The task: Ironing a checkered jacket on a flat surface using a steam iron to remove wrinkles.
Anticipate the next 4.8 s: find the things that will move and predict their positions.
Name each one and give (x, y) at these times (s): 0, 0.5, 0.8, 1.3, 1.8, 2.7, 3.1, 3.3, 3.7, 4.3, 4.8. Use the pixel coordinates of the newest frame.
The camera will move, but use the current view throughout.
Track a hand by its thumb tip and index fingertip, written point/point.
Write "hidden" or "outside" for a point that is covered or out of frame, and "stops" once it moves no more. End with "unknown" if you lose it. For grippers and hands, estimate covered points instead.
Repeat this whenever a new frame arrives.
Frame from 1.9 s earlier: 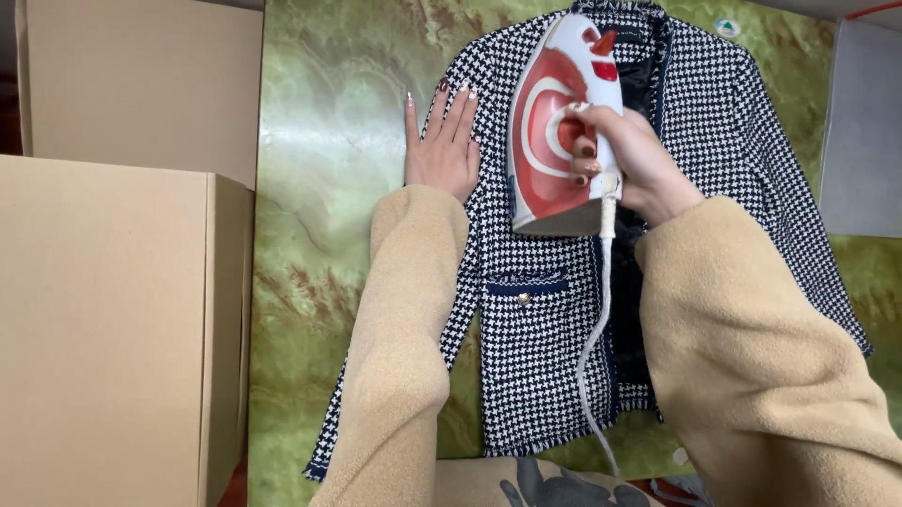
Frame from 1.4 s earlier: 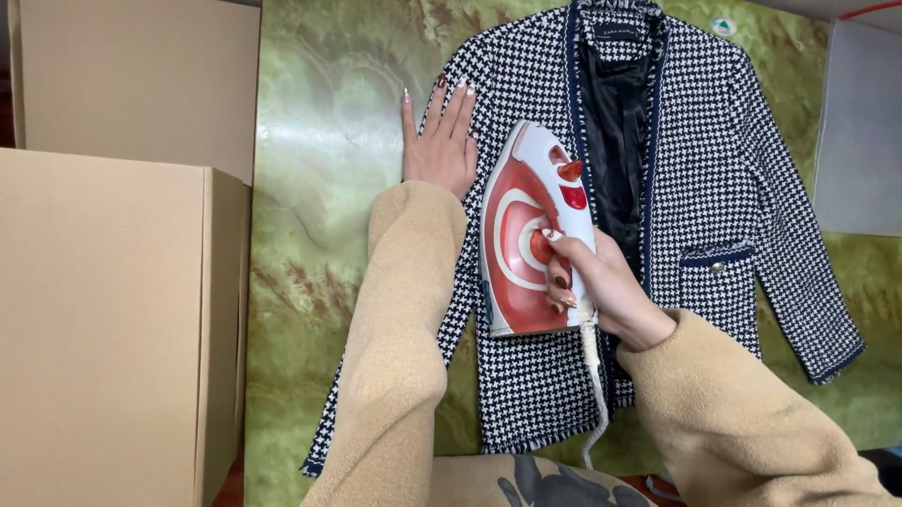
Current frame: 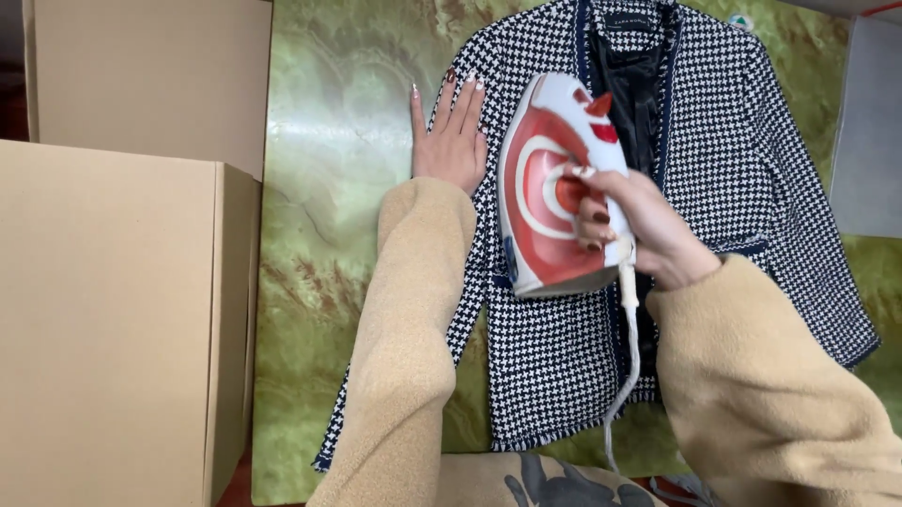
red and white steam iron: (562, 190) (550, 215) (566, 154) (568, 106) (604, 234) (575, 106) (603, 223) (626, 312) (618, 306) (620, 411) (622, 352)
left hand: (483, 131)/(481, 86) (485, 131)/(481, 87) (485, 132)/(481, 86) (485, 131)/(483, 87) (486, 132)/(483, 87) (488, 131)/(484, 86) (485, 130)/(483, 89) (507, 171)/(506, 138) (525, 345)/(533, 305) (517, 340)/(527, 302) (515, 339)/(528, 302)
right hand: (582, 177)/(568, 184) (565, 220)/(571, 231) (586, 157)/(586, 162) (577, 77)/(574, 88) (629, 248)/(626, 244) (591, 95)/(577, 99) (628, 224)/(622, 227) (654, 318)/(652, 314) (648, 307)/(637, 312) (644, 419)/(631, 412) (644, 344)/(631, 343)

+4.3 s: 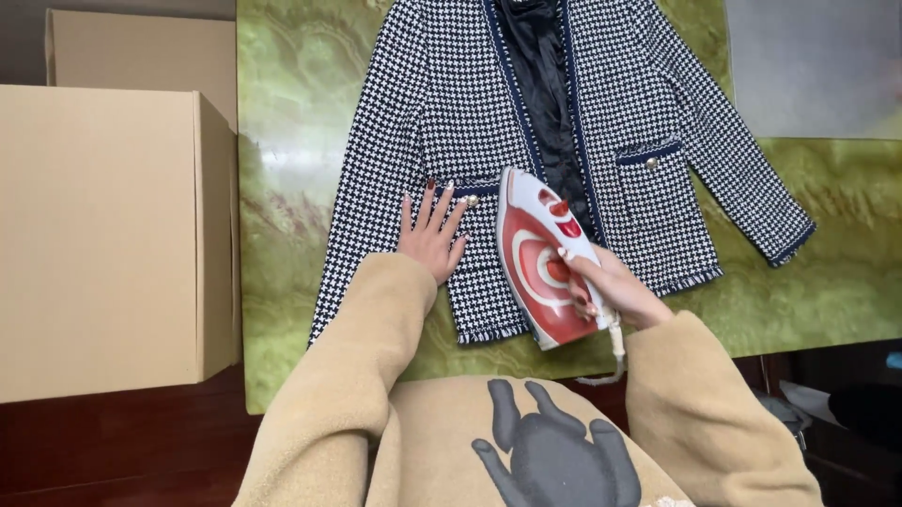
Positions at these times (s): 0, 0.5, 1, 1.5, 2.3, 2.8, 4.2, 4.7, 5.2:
red and white steam iron: (550, 259) (541, 206) (537, 171) (548, 283) (525, 167) (543, 284) (553, 273) (509, 148) (529, 247)
right hand: (568, 257)/(561, 261) (555, 192)/(549, 200) (544, 151)/(535, 162) (572, 284)/(563, 288) (533, 143)/(531, 152) (559, 285)/(553, 287) (574, 275)/(566, 280) (517, 118)/(517, 133) (545, 239)/(539, 245)

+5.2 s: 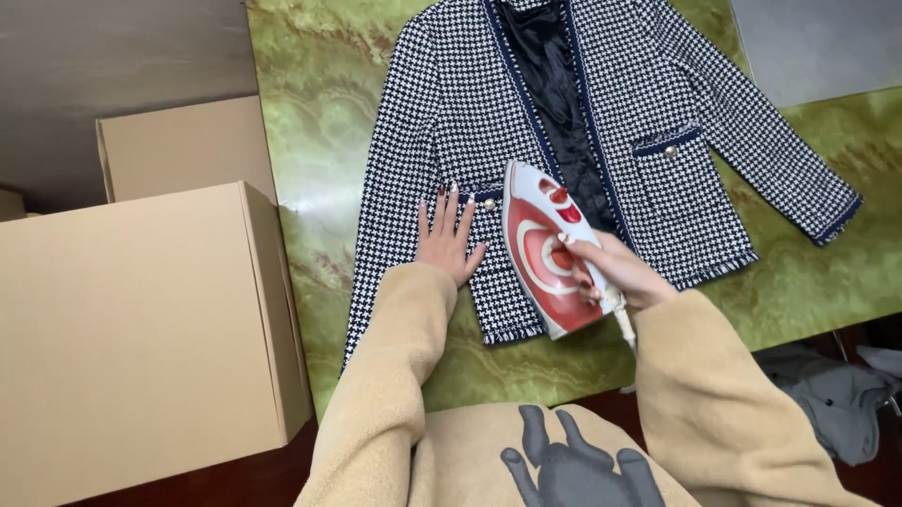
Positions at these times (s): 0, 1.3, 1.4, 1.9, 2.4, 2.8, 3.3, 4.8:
red and white steam iron: (552, 251) (550, 324) (532, 305) (515, 288) (562, 313) (526, 295) (569, 311) (523, 273)
left hand: (486, 244)/(475, 200) (425, 231)/(426, 199) stops
right hand: (568, 242)/(563, 248) (568, 332)/(562, 334) (551, 311)/(543, 312) (529, 294)/(524, 297) (586, 320)/(576, 321) (542, 304)/(535, 307) (593, 325)/(573, 317) (532, 269)/(529, 280)

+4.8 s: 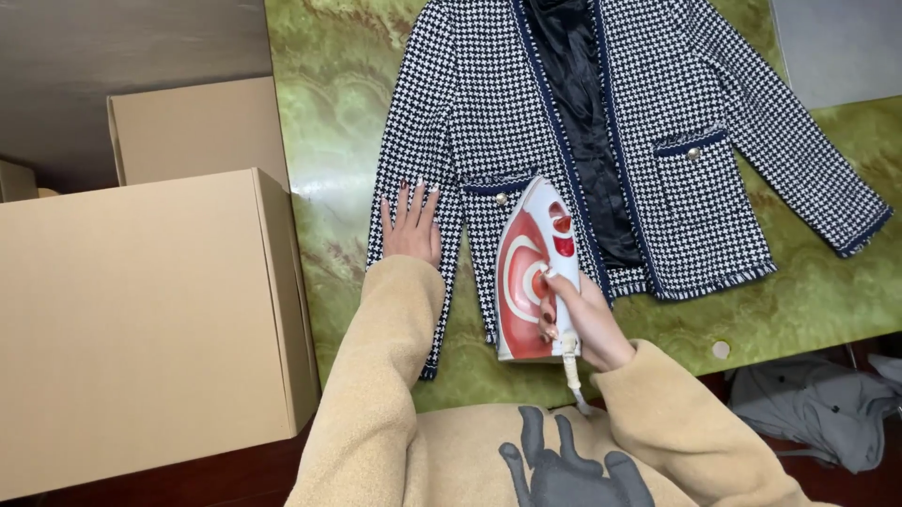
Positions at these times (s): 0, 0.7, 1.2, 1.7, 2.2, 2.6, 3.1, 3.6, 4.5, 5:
red and white steam iron: (537, 276) (564, 254) (559, 308) (552, 256) (566, 313) (529, 307) (497, 256) (494, 172) (508, 199) (558, 163)
left hand: (435, 223)/(438, 190) (435, 225)/(438, 191) (434, 224)/(437, 191) (434, 222)/(437, 189) (430, 227)/(432, 191) (431, 224)/(433, 190) (423, 222)/(411, 184) (424, 226)/(410, 184) (442, 232)/(437, 193) (463, 245)/(476, 216)
right hand: (546, 273)/(543, 283) (579, 242)/(570, 251) (573, 313)/(570, 321) (560, 249)/(559, 260) (579, 318)/(575, 325) (535, 314)/(532, 319) (495, 255)/(492, 259) (482, 148)/(481, 151) (509, 189)/(509, 200) (559, 144)/(559, 156)

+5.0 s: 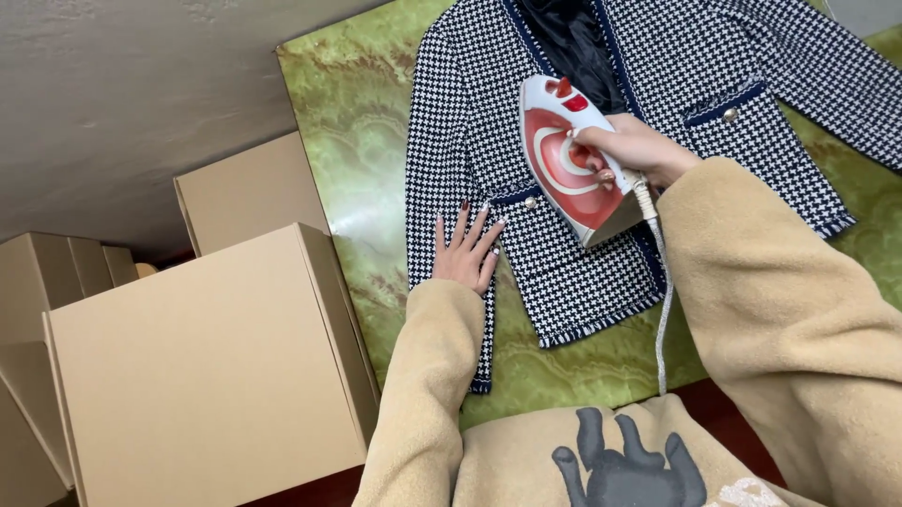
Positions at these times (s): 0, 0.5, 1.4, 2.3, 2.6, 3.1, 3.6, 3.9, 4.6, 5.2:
red and white steam iron: (575, 159) (567, 183) (513, 58) (590, 180) (573, 143) (516, 62) (535, 99) (576, 128) (571, 159) (595, 158)
right hand: (572, 141)/(575, 152) (575, 173)/(578, 178) (495, 34)/(501, 48) (599, 176)/(595, 184) (577, 133)/(582, 138) (506, 35)/(509, 51) (533, 84)/(537, 96) (579, 120)/(578, 126) (579, 156)/(588, 160) (598, 143)/(598, 153)

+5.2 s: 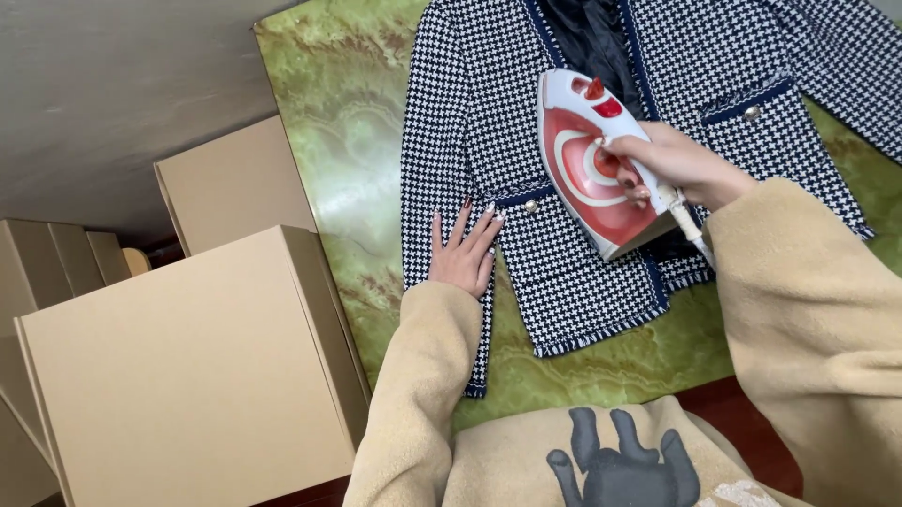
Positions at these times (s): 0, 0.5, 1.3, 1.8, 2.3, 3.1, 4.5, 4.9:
red and white steam iron: (602, 163) (634, 310) (570, 307) (567, 340) (439, 232) (394, 126) (425, 209) (402, 115)
left hand: (490, 254)/(504, 217) (489, 254)/(503, 219) (471, 244)/(464, 206) (454, 250)/(435, 214) (398, 284)/(365, 256) (394, 292)/(351, 261) stops
right hand: (607, 149)/(606, 158) (649, 326)/(644, 328) (578, 324)/(571, 321) (570, 353)/(560, 349) (414, 228)/(419, 229) (364, 92)/(375, 107) (398, 201)/(407, 202) (364, 84)/(376, 96)

